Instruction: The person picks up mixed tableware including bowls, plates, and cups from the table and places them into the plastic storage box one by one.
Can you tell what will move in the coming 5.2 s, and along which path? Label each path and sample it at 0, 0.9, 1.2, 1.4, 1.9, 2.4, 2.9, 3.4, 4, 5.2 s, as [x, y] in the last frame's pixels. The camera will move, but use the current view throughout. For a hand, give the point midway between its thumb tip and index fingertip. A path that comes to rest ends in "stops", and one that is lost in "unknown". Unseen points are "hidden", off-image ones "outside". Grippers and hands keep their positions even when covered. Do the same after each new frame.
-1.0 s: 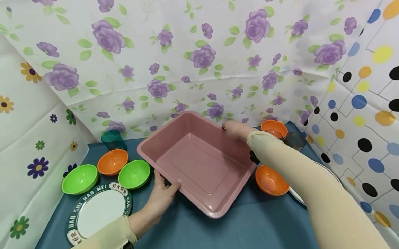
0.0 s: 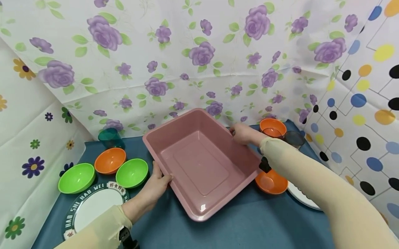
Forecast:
pink plastic storage box: [200, 162] [200, 162] [200, 161] [200, 160] [201, 160] [201, 160] [201, 158] [201, 158] [200, 153] [200, 152]
left hand: [164, 163] [158, 158] [157, 157] [158, 156] [159, 151] [160, 149] [161, 147] [161, 146] [161, 141] [161, 140]
right hand: [228, 138] [228, 142] [228, 143] [228, 144] [231, 146] [233, 147] [233, 146] [233, 146] [231, 142] [231, 142]

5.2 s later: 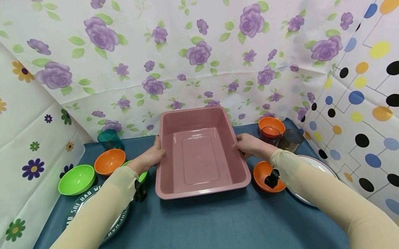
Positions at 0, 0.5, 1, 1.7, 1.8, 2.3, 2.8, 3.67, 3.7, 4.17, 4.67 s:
left hand: [161, 141] [160, 141] [164, 134] [168, 161] [168, 165] [168, 176] [156, 170] [123, 169] [122, 169] [106, 172] [91, 176]
right hand: [230, 142] [230, 142] [230, 132] [231, 151] [232, 155] [234, 165] [220, 165] [164, 172] [161, 173] [142, 178] [119, 187]

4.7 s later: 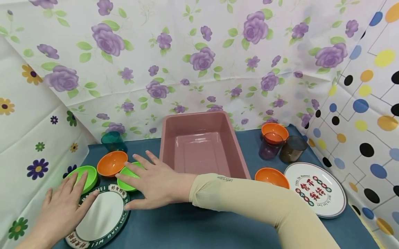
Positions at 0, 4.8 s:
right hand: [120, 189] [130, 187]

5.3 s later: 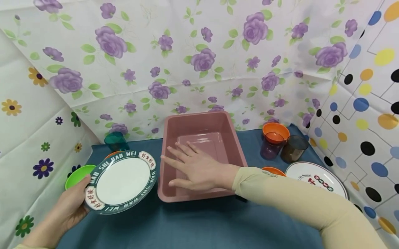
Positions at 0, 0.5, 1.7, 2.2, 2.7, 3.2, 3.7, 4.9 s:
white plate with green lettered rim: [122, 182] [149, 163] [203, 149] [203, 149] [202, 148] [201, 150] [200, 148] [201, 141]
left hand: [95, 175] [123, 155] [178, 141] [177, 141] [176, 141] [176, 142] [172, 141] [179, 159]
right hand: [165, 168] [194, 155] [232, 145] [227, 139] [223, 143] [222, 146] [221, 144] [220, 138]

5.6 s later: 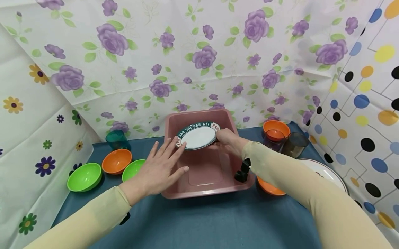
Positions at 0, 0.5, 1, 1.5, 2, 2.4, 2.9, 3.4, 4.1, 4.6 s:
white plate with green lettered rim: [198, 136] [199, 139] [198, 142] [199, 144] stops
right hand: [212, 136] [210, 138] [212, 138] [209, 137] [212, 137] [211, 137] [207, 133] [217, 151] [230, 156] [255, 147]

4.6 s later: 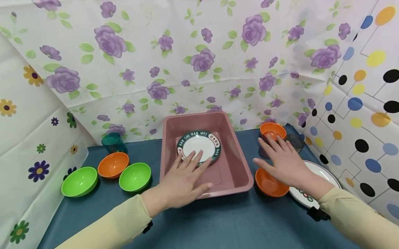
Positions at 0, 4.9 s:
left hand: [209, 170] [284, 200]

